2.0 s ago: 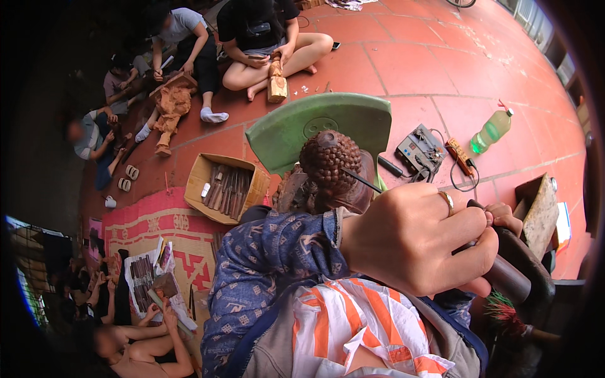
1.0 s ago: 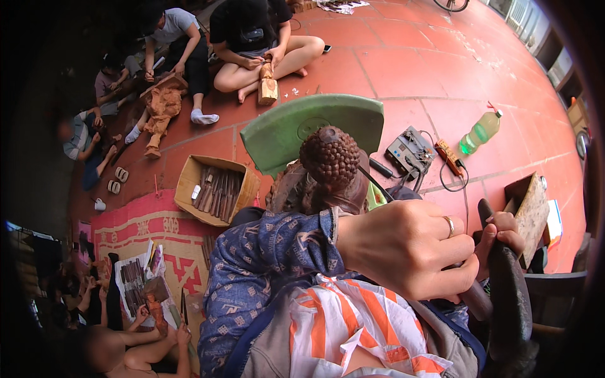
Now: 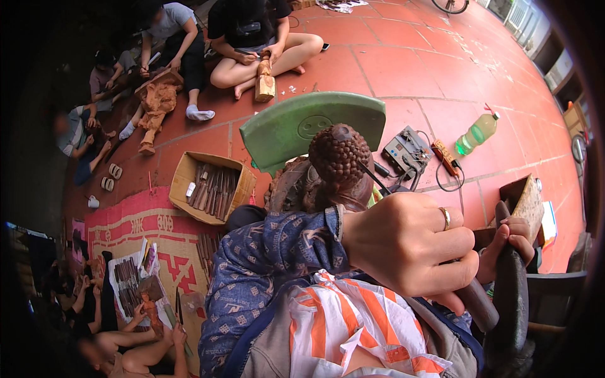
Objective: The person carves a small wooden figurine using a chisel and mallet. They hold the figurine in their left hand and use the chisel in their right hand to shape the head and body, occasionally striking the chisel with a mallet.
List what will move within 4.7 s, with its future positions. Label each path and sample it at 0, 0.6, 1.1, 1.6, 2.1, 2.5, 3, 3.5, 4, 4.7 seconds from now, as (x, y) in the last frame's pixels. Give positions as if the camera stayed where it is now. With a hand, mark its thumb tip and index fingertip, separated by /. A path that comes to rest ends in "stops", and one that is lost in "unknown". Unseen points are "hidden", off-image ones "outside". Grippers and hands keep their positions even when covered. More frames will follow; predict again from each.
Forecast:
chisel with dark wooden handle: (473, 298) (496, 278) (484, 267) (495, 228) (503, 215) (499, 210) (493, 214) (489, 215) (498, 225) (486, 174)
dark flat wooden mallet: (511, 279) (531, 260) (523, 258) (521, 239) (525, 234) (521, 228) (505, 217) (503, 221) (505, 226) (500, 177)
left hand: (460, 299)/(462, 253) (475, 292)/(474, 241) (454, 265)/(469, 234) (483, 238)/(483, 205) (482, 228)/(481, 194) (486, 224)/(481, 189) (471, 228)/(464, 198) (475, 227)/(471, 194) (475, 239)/(466, 204) (459, 179)/(468, 152)
right hand: (505, 225)/(517, 238) (511, 216)/(522, 224) (495, 212)/(507, 220) (472, 206)/(481, 205) (481, 231)/(480, 195) (472, 203)/(479, 198) (463, 228)/(467, 195) (455, 201)/(468, 195) (466, 198)/(472, 195) (447, 177)/(455, 165)

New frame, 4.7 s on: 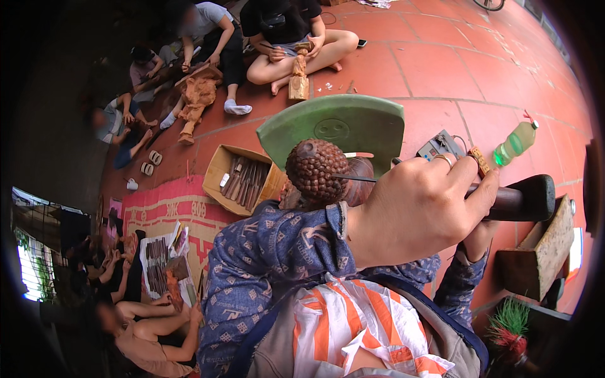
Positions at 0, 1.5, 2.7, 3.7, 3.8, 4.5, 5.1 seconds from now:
chisel with dark wooden handle: (499, 202) (505, 122) (541, 143) (455, 322) (452, 329) (435, 327) (483, 318)
dark flat wooden mallet: (527, 200) (525, 149) (557, 178) (484, 302) (483, 304) (488, 305) (542, 313)
left hand: (465, 203)/(480, 172) (477, 154)/(480, 106) (489, 176)/(518, 109) (428, 318)/(461, 304) (423, 318)/(457, 309) (416, 302)/(446, 313) (459, 299)/(466, 281)
right hand: (468, 194)/(480, 180) (485, 166)/(492, 161) (515, 171)/(525, 164) (451, 265)/(465, 272) (449, 269)/(465, 274) (449, 260)/(462, 265) (481, 273)/(498, 261)

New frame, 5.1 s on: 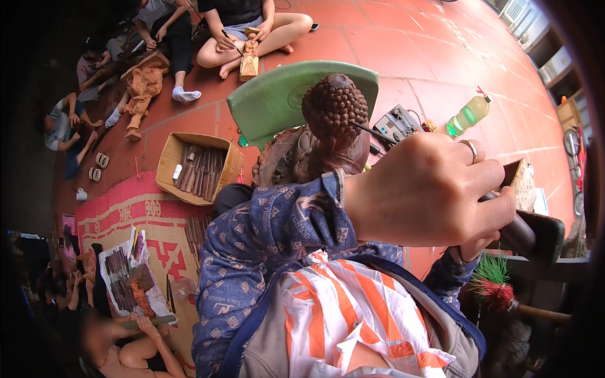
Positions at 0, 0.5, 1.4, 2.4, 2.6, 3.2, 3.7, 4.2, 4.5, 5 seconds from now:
chisel with dark wooden handle: (509, 225) (517, 218) (528, 217) (464, 275) (484, 247) (519, 230) (488, 253) (456, 263) (393, 249) (396, 241)
dark flat wooden mallet: (537, 234) (548, 243) (570, 247) (498, 278) (503, 283) (513, 267) (520, 254) (426, 170) (368, 187) (359, 207)
left hand: (480, 218)/(485, 197) (485, 220)/(484, 188) (491, 226)/(495, 187) (436, 268)/(454, 235) (450, 255)/(458, 217) (486, 234)/(497, 205) (463, 244)/(474, 220) (429, 254)/(449, 235) (370, 256)/(392, 226) (361, 251)/(379, 221)
right hand: (473, 213)/(484, 201) (493, 217)/(505, 190) (506, 210)/(520, 191) (496, 215)/(505, 229) (487, 211)/(496, 223) (467, 206)/(479, 210) (456, 210)/(470, 209) (397, 200)/(408, 193) (365, 214)/(378, 196) (390, 262)/(398, 198)

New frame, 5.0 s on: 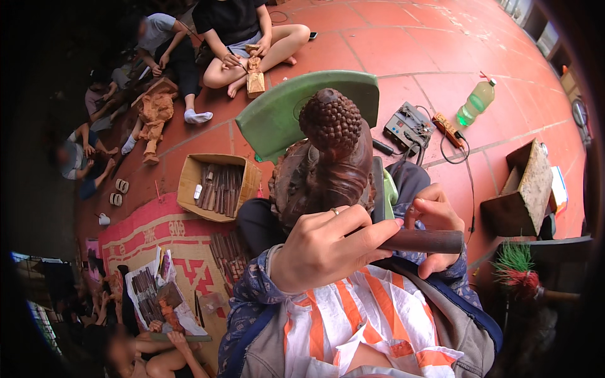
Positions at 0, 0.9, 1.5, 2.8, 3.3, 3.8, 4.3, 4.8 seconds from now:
chisel with dark wooden handle: (406, 240) (473, 137) (459, 117) (428, 207) (410, 229) (394, 241) (418, 221) (402, 237)
left hand: (375, 253)/(387, 223) (363, 181)/(275, 110) (362, 156)/(310, 95) (361, 160)/(307, 99) (361, 159)/(305, 100) (367, 162)/(305, 98) (357, 161)/(307, 97) (363, 160)/(308, 101)
right hand: (404, 261)/(405, 198) (399, 142)/(417, 143) (381, 128)/(406, 127) (358, 168)/(376, 160) (341, 175)/(369, 169) (336, 179)/(362, 172) (362, 184)/(375, 168) (337, 172)/(365, 170)

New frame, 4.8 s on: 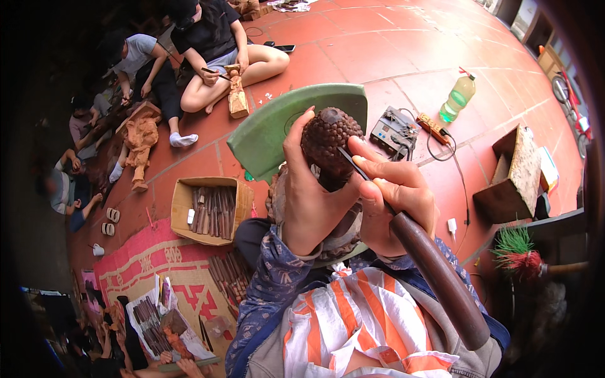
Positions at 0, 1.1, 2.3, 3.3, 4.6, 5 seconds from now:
chisel with dark wooden handle: (414, 241) (436, 210) (435, 189) (453, 126) (441, 95) (422, 58)
right hand: (345, 185)/(373, 181) (376, 174)/(394, 172) (380, 171)/(394, 171) (376, 134)/(382, 126) (362, 121)/(372, 118) (388, 97)/(388, 90)

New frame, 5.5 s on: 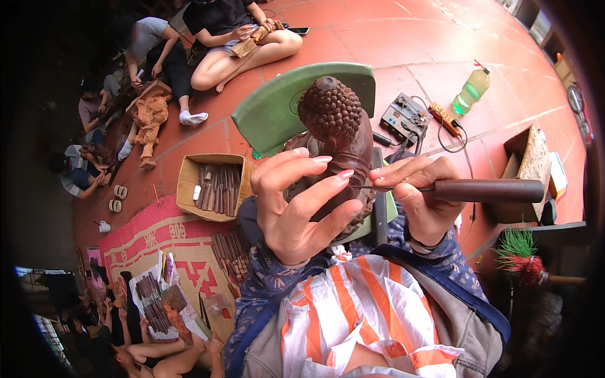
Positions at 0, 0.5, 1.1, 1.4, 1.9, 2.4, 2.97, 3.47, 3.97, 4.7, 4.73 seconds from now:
chisel with dark wooden handle: (454, 190) (424, 219) (368, 233) (359, 238) (360, 240) (400, 211) (430, 206) (409, 210) (408, 206) (406, 190) (404, 187)
dark wooden Buddha figurine: (333, 151) (333, 151) (331, 162) (329, 163) (330, 164) (334, 164) (339, 164) (341, 161) stops
left hand: (357, 198)/(335, 171) (315, 178)/(292, 164) (362, 173)/(333, 63) (359, 170)/(335, 67) (354, 163)/(330, 70) (375, 171)/(331, 73) (371, 160)/(325, 72) (370, 157)/(326, 70) (369, 166)/(325, 74) (370, 150)/(328, 73) (369, 149)/(327, 73)
right hand: (393, 186)/(404, 184) (420, 250)/(395, 218) (334, 225)/(351, 212) (330, 219)/(342, 210) (322, 223)/(342, 205) (387, 226)/(366, 196) (418, 212)/(388, 200) (387, 217)/(372, 199) (400, 222)/(375, 197) (384, 207)/(377, 185) (385, 206)/(377, 182)

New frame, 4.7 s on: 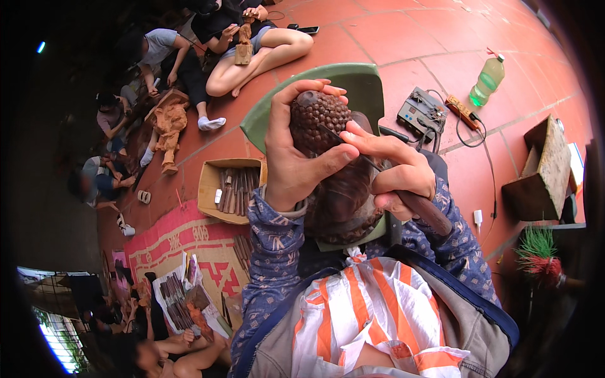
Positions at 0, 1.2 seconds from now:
chisel with dark wooden handle: (403, 193) (424, 159)
left hand: (363, 156)/(316, 80) (371, 142)/(309, 82)
right hand: (381, 213)/(375, 188) (409, 173)/(400, 164)

